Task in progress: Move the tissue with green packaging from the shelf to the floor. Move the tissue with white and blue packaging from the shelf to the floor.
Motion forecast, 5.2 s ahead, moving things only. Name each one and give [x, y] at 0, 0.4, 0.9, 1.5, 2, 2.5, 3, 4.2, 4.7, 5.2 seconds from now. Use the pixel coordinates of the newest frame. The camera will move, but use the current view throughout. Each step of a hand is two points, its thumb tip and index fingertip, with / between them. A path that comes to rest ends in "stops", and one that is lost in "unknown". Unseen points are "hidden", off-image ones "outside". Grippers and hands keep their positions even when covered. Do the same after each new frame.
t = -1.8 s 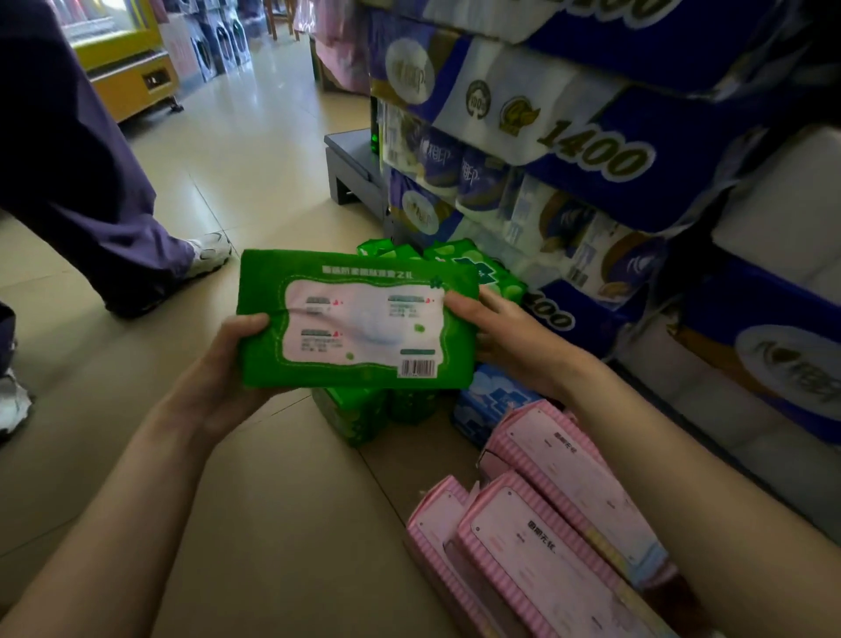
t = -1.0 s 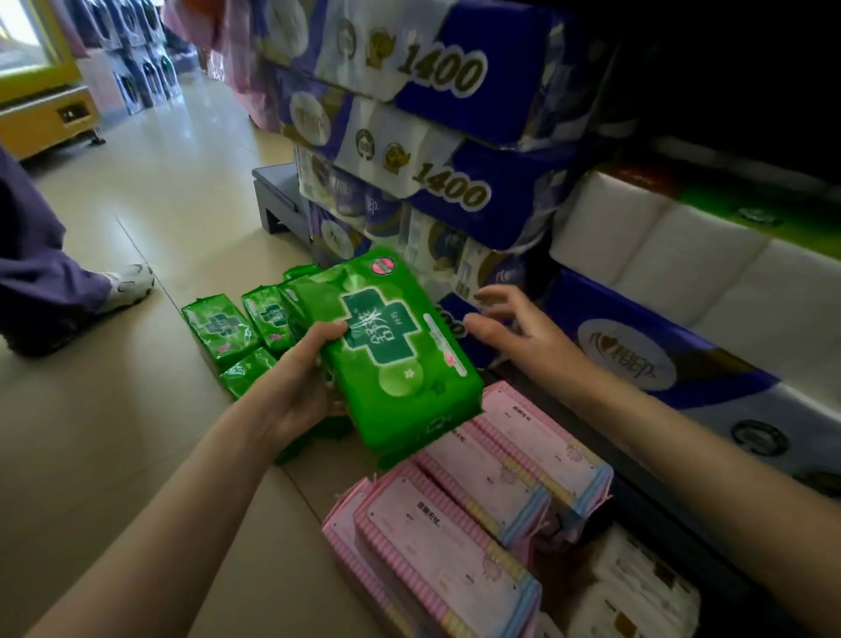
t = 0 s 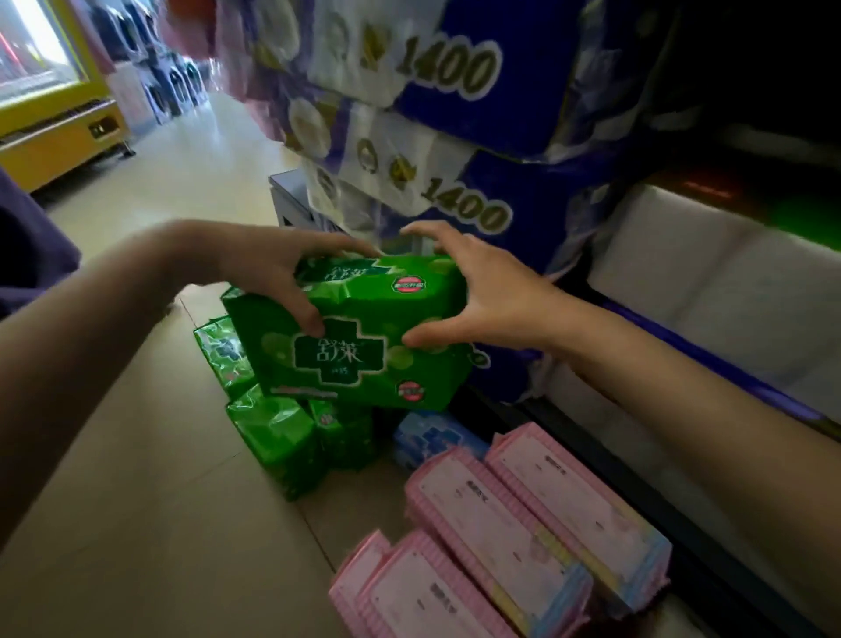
green tissue pack: [352, 332] [234, 267] [286, 257] [315, 275] stops
cream-white tissue pack: hidden hidden hidden hidden hidden outside outside outside outside [411, 416]
blue tissue pack: hidden hidden hidden hidden outside outside outside outside outside [636, 463]
left hand: [318, 358]/[383, 265] [180, 259]/[159, 208] [250, 305]/[246, 271] [298, 197]/[290, 156] outside outside outside outside outside [438, 376]/[459, 344]
right hand: [399, 336]/[399, 233] [224, 281]/[261, 246] [294, 281]/[308, 254] [335, 224]/[337, 200] outside outside unknown

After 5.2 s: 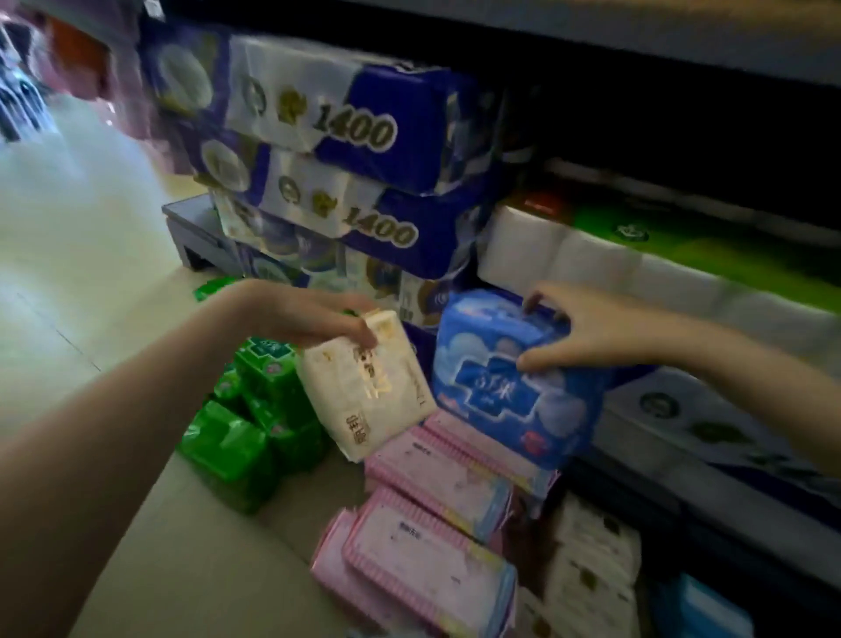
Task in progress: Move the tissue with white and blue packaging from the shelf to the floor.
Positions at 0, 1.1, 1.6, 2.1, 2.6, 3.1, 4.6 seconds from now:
cream-white tissue pack: [365, 384] [205, 484] [225, 471] [505, 436] [702, 545] [652, 550] hidden
blue tissue pack: [513, 381] [328, 455] [338, 478] stops
left hand: [380, 353]/[389, 332] [202, 481]/[228, 432] [212, 464]/[246, 416] [503, 389]/[498, 349] [657, 534]/[670, 443] [562, 469]/[568, 450] outside
right hand: [510, 367]/[517, 318] [337, 467]/[325, 417] [306, 434]/[320, 428] [503, 424]/[502, 339] [674, 551]/[662, 442] [634, 560]/[624, 504] outside

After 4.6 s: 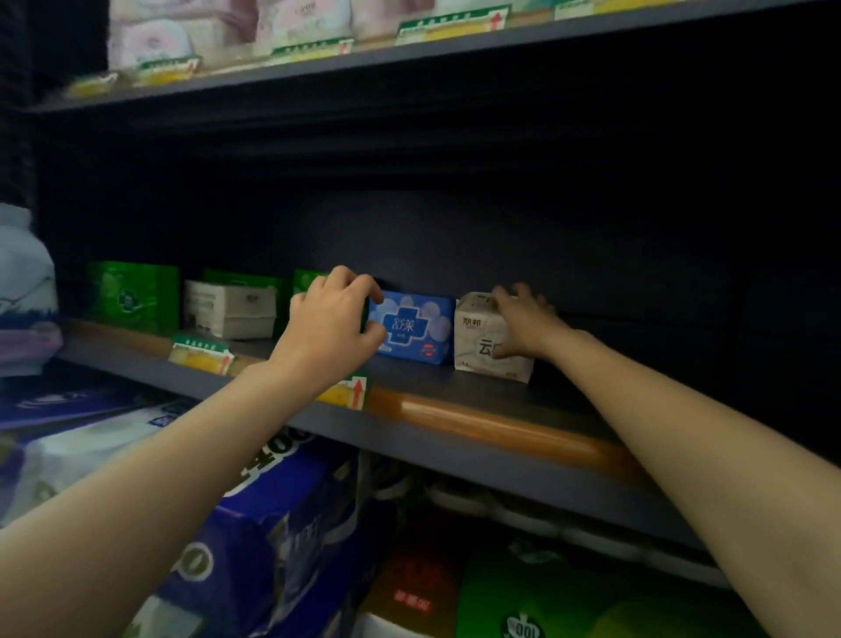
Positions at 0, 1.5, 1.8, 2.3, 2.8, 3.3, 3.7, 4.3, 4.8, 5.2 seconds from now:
cream-white tissue pack: [493, 338] [323, 327] [325, 329] [310, 304] outside outside hidden hidden outside outside
blue tissue pack: [411, 326] [397, 312] [405, 316] [413, 257] [373, 555] outside outside outside outside outside
left hand: [379, 315]/[378, 289] [323, 316]/[326, 280] [325, 319]/[327, 281] [312, 321]/[296, 254] outside/[196, 513] outside unknown
right hand: [492, 354]/[493, 303] [403, 315]/[415, 304] [406, 322]/[420, 281] [418, 267]/[460, 225] unknown

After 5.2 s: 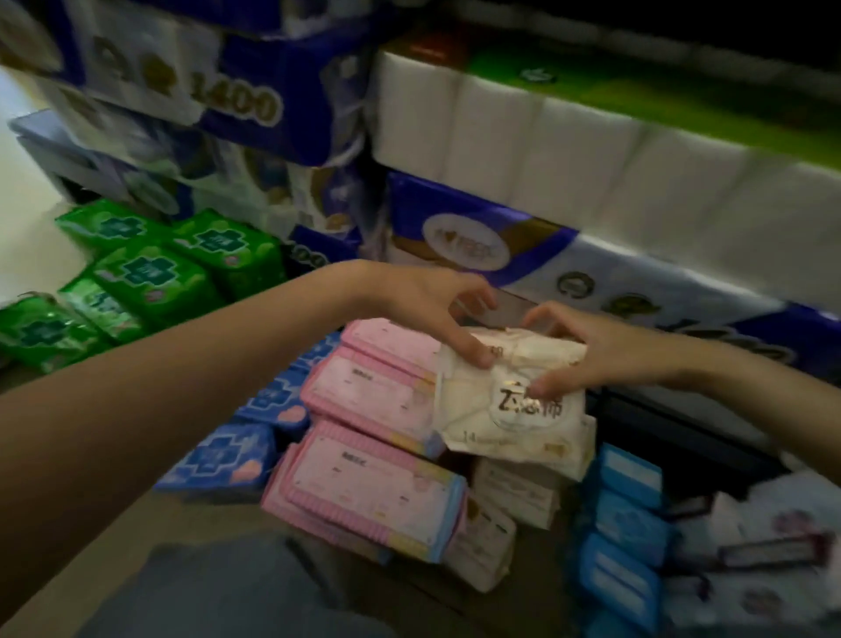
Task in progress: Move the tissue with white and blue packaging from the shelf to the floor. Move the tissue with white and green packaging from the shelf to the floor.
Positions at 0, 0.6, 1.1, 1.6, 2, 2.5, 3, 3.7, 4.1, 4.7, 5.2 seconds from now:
cream-white tissue pack: [513, 395] [526, 469] [514, 468] stops
left hand: [494, 358]/[501, 307] [419, 466]/[456, 384] [424, 379]/[446, 334] outside outside outside outside outside outside outside outside
right hand: [526, 396]/[508, 335] [540, 512]/[544, 452] [495, 420]/[509, 399] outside outside outside outside outside outside unknown

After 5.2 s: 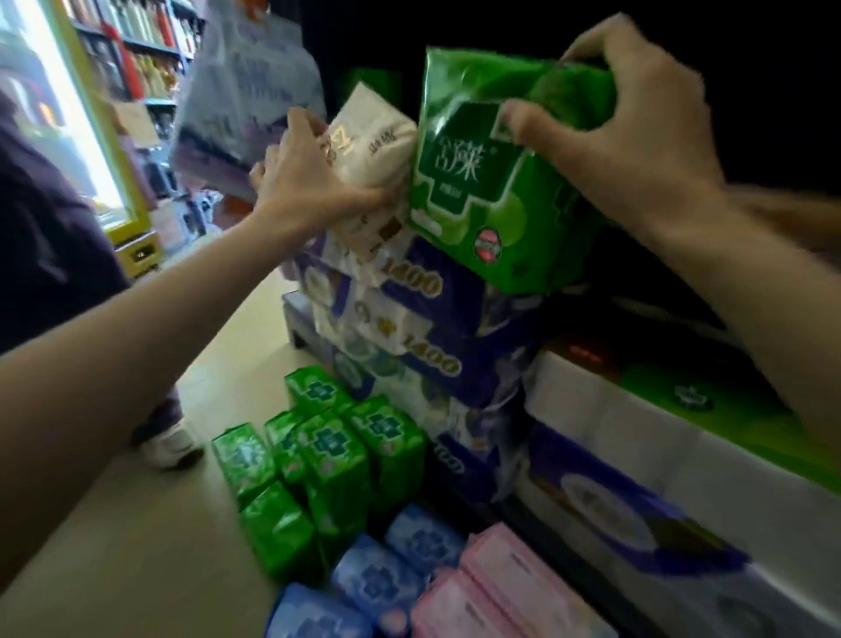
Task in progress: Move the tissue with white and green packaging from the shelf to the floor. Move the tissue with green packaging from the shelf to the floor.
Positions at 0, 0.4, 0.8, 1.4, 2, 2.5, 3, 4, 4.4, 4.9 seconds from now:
cream-white tissue pack: [368, 160] [259, 432] [167, 485] [243, 491] [507, 551] outside outside outside outside hidden
green tissue pack: [506, 171] [369, 484] [256, 470] [276, 471] stops
left hand: [403, 189]/[326, 141] [271, 429]/[221, 409] [193, 476]/[119, 477] [235, 530]/[252, 450] [477, 559]/[485, 462] outside outside outside [563, 453]/[578, 413] [422, 123]/[428, 94]
right hand: [508, 94]/[564, 55] [349, 467]/[368, 406] [247, 497]/[274, 457] [273, 449]/[305, 443] [521, 538]/[540, 492] outside outside outside [613, 589]/[598, 518] [510, 119]/[506, 94]

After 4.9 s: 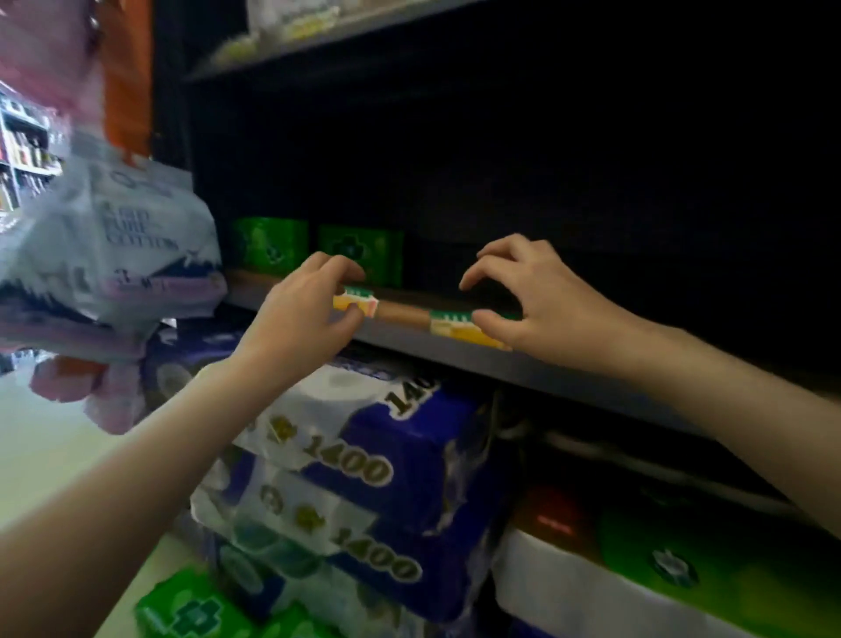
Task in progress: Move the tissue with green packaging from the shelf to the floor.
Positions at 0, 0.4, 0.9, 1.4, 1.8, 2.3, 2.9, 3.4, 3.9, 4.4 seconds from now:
green tissue pack: [269, 245] [269, 245] [281, 249] [277, 249] [281, 245] [327, 233] hidden hidden outside outside
green tissue pack: [363, 253] [363, 253] [363, 253] [353, 253] [381, 268] [460, 256] hidden hidden [166, 595] [155, 599]
left hand: [358, 301]/[362, 270] [278, 234]/[274, 193] [269, 224]/[285, 203] [272, 232]/[284, 200] [270, 234]/[286, 199] [321, 229]/[337, 190] unknown
right hand: [464, 309]/[453, 283] [407, 263]/[402, 230] [386, 260]/[383, 220] [382, 235]/[378, 231] [407, 241]/[410, 226] [473, 250]/[491, 225] unknown

